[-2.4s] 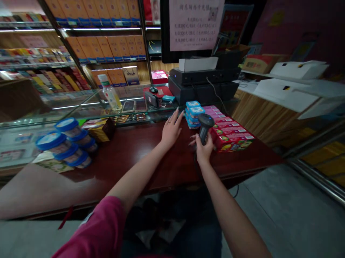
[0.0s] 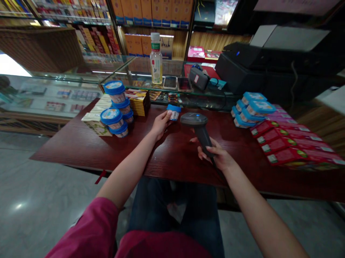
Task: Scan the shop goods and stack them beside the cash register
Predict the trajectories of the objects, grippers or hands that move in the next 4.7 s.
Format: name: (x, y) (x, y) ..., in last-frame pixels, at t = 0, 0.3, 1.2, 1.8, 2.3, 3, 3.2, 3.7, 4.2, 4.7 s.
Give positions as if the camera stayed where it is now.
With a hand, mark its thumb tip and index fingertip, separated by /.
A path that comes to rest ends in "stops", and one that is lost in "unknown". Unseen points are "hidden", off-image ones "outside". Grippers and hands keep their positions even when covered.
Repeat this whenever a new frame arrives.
black handheld barcode scanner: (198, 129) (199, 129) (300, 140) (299, 142) (249, 135) (166, 135) (176, 132) (199, 131) (198, 130) (211, 128)
small cup with round blue lid: (174, 113) (173, 113) (235, 134) (251, 131) stops
small cup with round blue lid: (112, 119) (112, 119) (112, 119) (112, 119) (112, 119) (112, 119) (116, 115) (168, 116) (170, 119) (173, 120)
left hand: (172, 111)/(174, 112) (173, 112)/(173, 112) (234, 141)/(237, 131) (245, 136)/(254, 123) (194, 134)/(204, 122) (111, 126)/(113, 113) (114, 125)/(117, 115) (167, 113)/(165, 109) (170, 119)/(170, 111) (174, 122)/(172, 115)
right hand: (205, 147)/(196, 138) (207, 147)/(196, 138) (272, 153)/(298, 142) (273, 153)/(295, 145) (240, 150)/(242, 139) (165, 150)/(165, 141) (174, 146)/(174, 140) (203, 146)/(196, 142) (202, 145)/(195, 139) (208, 143)/(206, 137)

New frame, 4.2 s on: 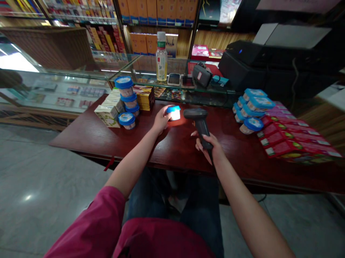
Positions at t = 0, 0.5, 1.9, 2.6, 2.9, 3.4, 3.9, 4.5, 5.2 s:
black handheld barcode scanner: (199, 122) (211, 120) (296, 139) (233, 121) (179, 112) (179, 114) (190, 108) stops
small cup with round blue lid: (173, 113) (176, 114) (268, 115) (263, 118) stops
small cup with round blue lid: (127, 120) (127, 120) (127, 120) (127, 120) (132, 120) (141, 120) (172, 105) (169, 101) (170, 102)
left hand: (173, 113)/(173, 106) (177, 116)/(175, 110) (264, 120)/(270, 115) (195, 121)/(201, 106) (140, 118)/(130, 104) (144, 124)/(147, 117) (169, 102)/(169, 100) (164, 94)/(168, 97) (168, 97)/(167, 95)
right hand: (202, 136)/(196, 130) (208, 134)/(207, 129) (272, 143)/(291, 143) (225, 135)/(237, 122) (179, 123)/(177, 120) (184, 123)/(178, 119) (189, 117)/(188, 116) (187, 114)/(189, 117) (184, 117)/(188, 117)

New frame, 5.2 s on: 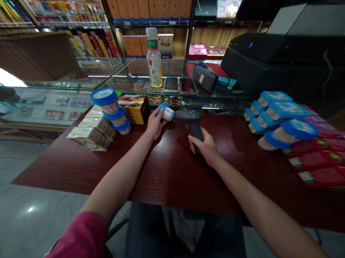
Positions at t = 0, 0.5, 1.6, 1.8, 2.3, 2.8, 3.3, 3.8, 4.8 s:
black handheld barcode scanner: (192, 122) (193, 120) outside outside outside outside (195, 127) (160, 133) (197, 133)
small cup with round blue lid: (167, 113) (169, 113) (270, 116) (324, 108) (320, 117) (313, 119) stops
small cup with round blue lid: (106, 100) (106, 100) (106, 100) (106, 100) (106, 100) (106, 100) (109, 100) (111, 100) (172, 117)
left hand: (164, 108)/(164, 104) (168, 111)/(167, 104) (283, 119)/(273, 105) (327, 115)/outside (322, 125)/outside (301, 130)/(341, 101) (125, 108)/(108, 77) (117, 107)/(105, 95) (169, 114)/(172, 114)
right hand: (186, 135)/(191, 134) (188, 134)/(189, 129) (313, 170)/(330, 166) (325, 173)/outside (332, 175)/outside (314, 169)/(333, 164) (183, 141)/(188, 138) (152, 148)/(161, 145) (193, 147)/(196, 145)

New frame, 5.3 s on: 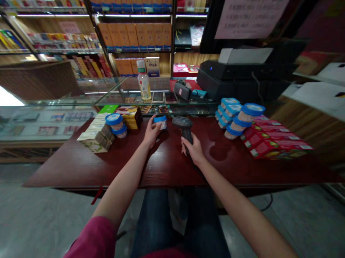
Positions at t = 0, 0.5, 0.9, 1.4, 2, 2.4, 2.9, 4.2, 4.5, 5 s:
black handheld barcode scanner: (184, 127) (283, 144) (292, 151) (244, 137) (161, 135) (165, 135) (167, 135) (286, 154) (289, 159) (257, 144)
small cup with round blue lid: (160, 123) (217, 146) (240, 142) stops
small cup with round blue lid: (115, 122) (115, 122) (115, 122) (115, 122) (114, 122) (131, 122) (147, 128) (232, 133) (254, 133) (252, 134)
left hand: (162, 123)/(157, 116) (218, 154)/(218, 143) (236, 146)/(246, 140) (193, 137)/(196, 125) (121, 125)/(118, 117) (133, 125)/(130, 120) (144, 128)/(142, 125) (230, 134)/(233, 128) (250, 137)/(257, 132) (189, 133)/(186, 121)
right hand: (181, 137)/(184, 136) (263, 150)/(265, 149) (272, 153)/(272, 155) (229, 148)/(234, 148) (158, 139)/(161, 138) (165, 142)/(166, 140) (167, 139)/(166, 139) (266, 155)/(268, 155) (270, 158)/(270, 160) (237, 149)/(243, 150)

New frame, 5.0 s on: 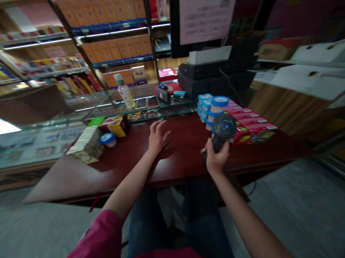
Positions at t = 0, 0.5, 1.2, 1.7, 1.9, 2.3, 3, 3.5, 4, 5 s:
black handheld barcode scanner: (222, 131) (144, 140) (146, 139) (157, 130) (158, 129) (160, 128) (161, 128) (159, 129) (156, 129) (150, 133)
small cup with round blue lid: (109, 140) (111, 138) (132, 135) (143, 125) (148, 122) (145, 124) (144, 126) (142, 134) (138, 127) (140, 128)
left hand: (169, 131)/(164, 121) (115, 140)/(112, 133) (129, 135)/(129, 129) (143, 127)/(137, 122) (146, 123)/(143, 123) (140, 128)/(139, 122) (146, 128)/(142, 123) (142, 139)/(142, 124) (137, 124)/(134, 122) (133, 122)/(138, 125)
right hand: (207, 139)/(214, 139) (140, 144)/(146, 145) (144, 143)/(145, 143) (154, 133)/(156, 132) (155, 132)/(156, 131) (156, 130)/(158, 130) (157, 129)/(159, 129) (156, 131)/(157, 131) (154, 132)/(154, 131) (148, 138)/(149, 137)

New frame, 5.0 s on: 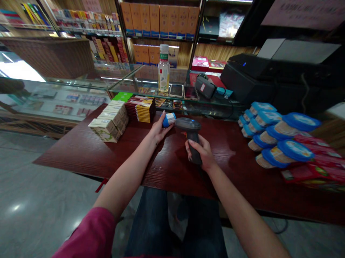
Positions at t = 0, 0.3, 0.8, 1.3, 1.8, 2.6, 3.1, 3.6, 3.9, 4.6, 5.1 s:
black handheld barcode scanner: (190, 133) (192, 133) (297, 168) outside outside (193, 131) (193, 136) (195, 136) (212, 128) (245, 133) (274, 137)
small cup with round blue lid: (169, 120) (169, 120) (208, 125) (300, 138) (308, 139) (311, 143) stops
flat yellow and brown packet: hidden hidden (153, 103) (153, 103) (153, 103) (143, 103) (164, 112) (169, 118) (176, 118) (232, 124) (235, 122)
left hand: (165, 110)/(168, 115) (166, 110)/(168, 115) (218, 130)/(211, 116) (321, 146)/(344, 139) (323, 150)/outside (142, 114)/(143, 102) (165, 115)/(165, 114) (168, 121)/(168, 119) (171, 124)/(172, 119) (220, 128)/(227, 126) (220, 127)/(230, 118)
right hand: (188, 140)/(186, 137) (190, 139)/(188, 137) (268, 169)/(271, 169) (320, 196)/(310, 187) (321, 196)/(313, 192) (190, 135)/(190, 135) (188, 147)/(192, 143) (189, 144)/(188, 138) (206, 135)/(208, 135) unknown

